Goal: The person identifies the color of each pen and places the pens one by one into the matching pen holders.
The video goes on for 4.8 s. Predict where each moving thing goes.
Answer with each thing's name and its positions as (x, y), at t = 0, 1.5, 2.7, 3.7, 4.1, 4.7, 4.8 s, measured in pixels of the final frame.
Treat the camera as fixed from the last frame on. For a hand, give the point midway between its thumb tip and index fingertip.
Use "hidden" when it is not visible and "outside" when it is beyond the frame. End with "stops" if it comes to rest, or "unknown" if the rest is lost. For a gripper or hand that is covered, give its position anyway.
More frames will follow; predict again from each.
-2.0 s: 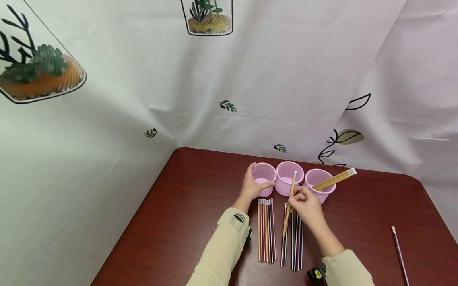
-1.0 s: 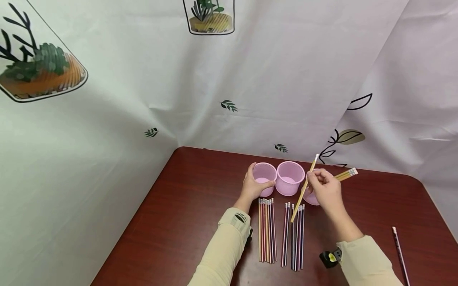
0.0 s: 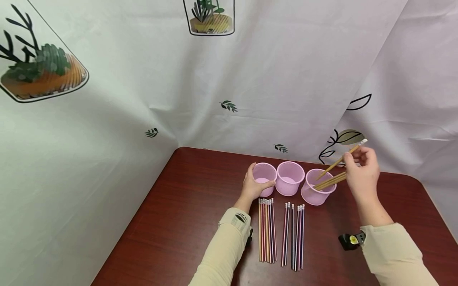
yellow pencil: (341, 160) (341, 184) hidden hidden hidden hidden hidden
right hand: (352, 152) (347, 183) (308, 182) (268, 224) stops

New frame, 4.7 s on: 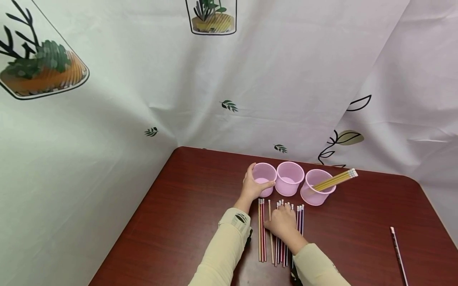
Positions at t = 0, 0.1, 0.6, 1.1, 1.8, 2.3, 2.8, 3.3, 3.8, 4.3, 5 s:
yellow pencil: (271, 231) (271, 231) (271, 230) (276, 227) (283, 217) (288, 201) (306, 184) (318, 173) (335, 166) (340, 173) (344, 182)
right hand: (268, 226) (268, 226) (268, 225) (271, 220) (279, 212) (286, 199) (305, 178) (322, 167) (342, 161) (348, 167) (351, 180)

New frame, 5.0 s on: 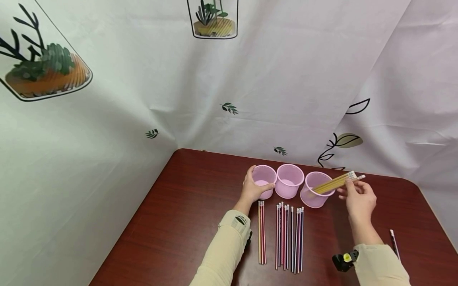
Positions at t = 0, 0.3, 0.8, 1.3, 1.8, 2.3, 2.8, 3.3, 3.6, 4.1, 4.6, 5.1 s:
yellow pencil: (259, 233) (259, 233) (259, 233) (259, 233) (259, 233) (259, 232) (265, 233) (265, 233) (265, 233) (267, 231) (278, 222) (286, 205)
right hand: (350, 182) (348, 184) (345, 184) (347, 184) (292, 198) (255, 231) (261, 233) (264, 231) (266, 233) (266, 230) (276, 221) (284, 206)

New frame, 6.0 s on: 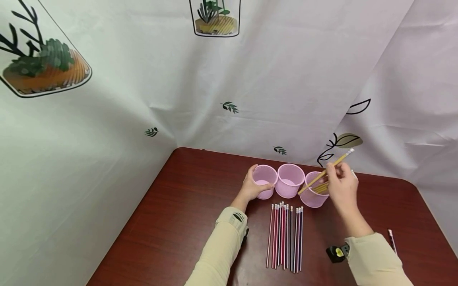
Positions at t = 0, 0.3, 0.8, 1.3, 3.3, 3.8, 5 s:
yellow pencil: (326, 172) (340, 172) (344, 185) stops
dark blue pencil: (394, 244) (394, 244) (394, 244) (394, 244) hidden (368, 229) (344, 173)
right hand: (328, 168) (344, 170) (344, 185) (342, 189) unknown

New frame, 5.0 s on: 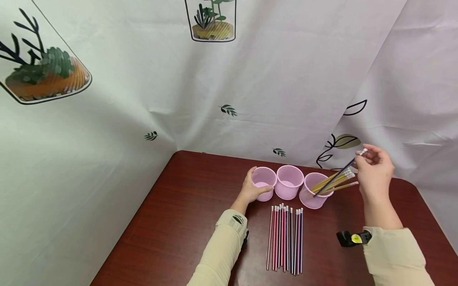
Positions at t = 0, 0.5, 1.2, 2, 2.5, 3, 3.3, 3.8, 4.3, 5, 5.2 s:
dark blue pencil: (340, 173) (317, 165) (301, 177) stops
dark blue pencil: (301, 241) (301, 241) (301, 241) (301, 240) (302, 240) (308, 239) (307, 232) (311, 212) (317, 177) (307, 172) (304, 175)
right hand: (361, 152) (337, 152) (319, 170) (304, 219) (303, 222) (307, 218) (306, 211) (315, 188) (331, 164) (320, 164) (315, 170)

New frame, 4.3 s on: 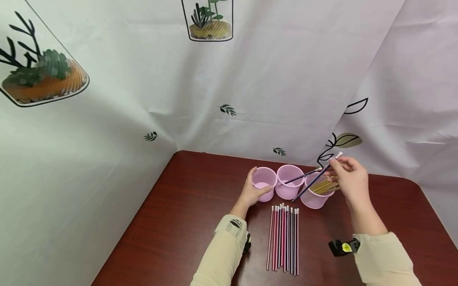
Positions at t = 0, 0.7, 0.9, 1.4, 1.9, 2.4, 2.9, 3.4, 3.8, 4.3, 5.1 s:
dark blue pencil: (317, 177) (307, 172) (304, 175) stops
dark blue pencil: (295, 241) (295, 241) (295, 241) (295, 241) (295, 241) (295, 241) (295, 241) (293, 240) (293, 239) (293, 237) (293, 227)
right hand: (332, 163) (320, 163) (316, 169) (314, 174) (315, 176) (296, 209) (295, 218) (294, 219) (292, 219) (292, 217) (294, 205)

